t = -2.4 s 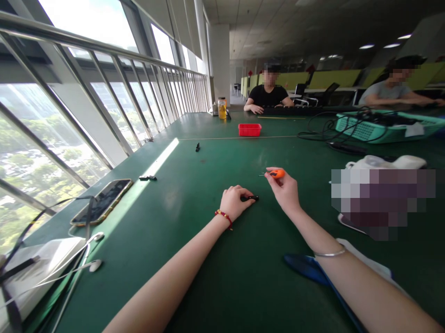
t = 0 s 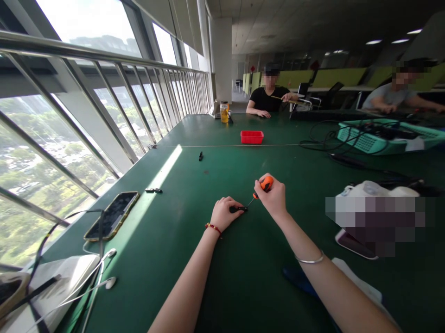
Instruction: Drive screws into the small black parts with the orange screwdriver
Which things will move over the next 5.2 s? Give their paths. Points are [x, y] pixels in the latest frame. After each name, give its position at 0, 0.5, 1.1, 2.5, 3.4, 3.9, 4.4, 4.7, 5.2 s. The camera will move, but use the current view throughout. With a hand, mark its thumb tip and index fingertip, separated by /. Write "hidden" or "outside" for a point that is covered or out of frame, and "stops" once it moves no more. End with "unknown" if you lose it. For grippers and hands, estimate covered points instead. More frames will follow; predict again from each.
orange and black screwdriver: [259, 191] [258, 192] [259, 192] [257, 193] [255, 193] [253, 194] [254, 191] [250, 190] [256, 191]
right hand: [256, 182]/[262, 189] [256, 180]/[259, 190] [258, 180]/[259, 183] [256, 179]/[262, 194] [256, 182]/[260, 184] [252, 181]/[259, 193] [256, 183]/[257, 189] [247, 172]/[253, 187] [256, 176]/[259, 189]

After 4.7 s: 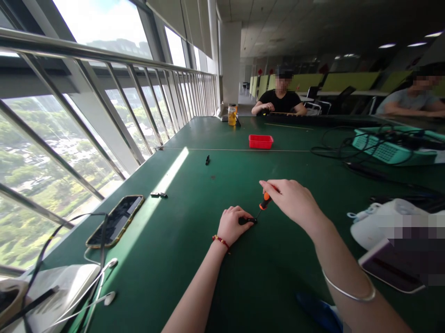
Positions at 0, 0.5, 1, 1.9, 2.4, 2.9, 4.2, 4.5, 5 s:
right hand: [263, 183]/[268, 199] [273, 188]/[275, 202] [271, 191]/[273, 205] [270, 189]/[276, 199] [270, 188]/[274, 204] [270, 190]/[276, 204] [269, 191]/[272, 195] [267, 190]/[270, 192] [265, 191]/[271, 197]

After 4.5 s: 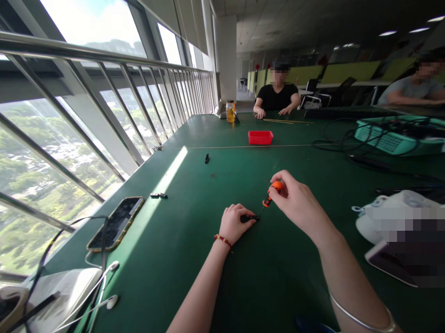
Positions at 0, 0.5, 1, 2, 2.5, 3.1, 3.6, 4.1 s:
right hand: [269, 188]/[272, 189] [267, 188]/[273, 194] [265, 187]/[271, 198] [266, 188]/[268, 192] [268, 190]/[269, 195] [266, 186]/[266, 195] [267, 188]/[270, 189] [268, 190]/[270, 193]

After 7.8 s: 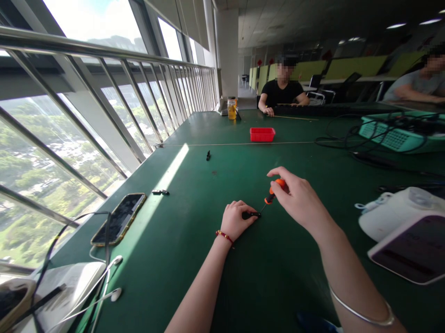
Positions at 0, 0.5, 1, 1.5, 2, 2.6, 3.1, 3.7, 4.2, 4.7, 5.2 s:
orange and black screwdriver: [270, 198] [270, 198] [269, 198] [270, 199] [270, 198] [271, 199] [273, 196] [274, 195] [272, 194] [263, 196] [261, 197]
right hand: [272, 182]/[267, 182] [270, 185]/[268, 187] [268, 183]/[270, 192] [268, 185]/[272, 191] [269, 188]/[272, 187] [267, 187]/[270, 190] [271, 189]/[271, 187] [271, 182]/[276, 187] [265, 184]/[272, 191] [257, 188]/[263, 194] [255, 186]/[259, 195]

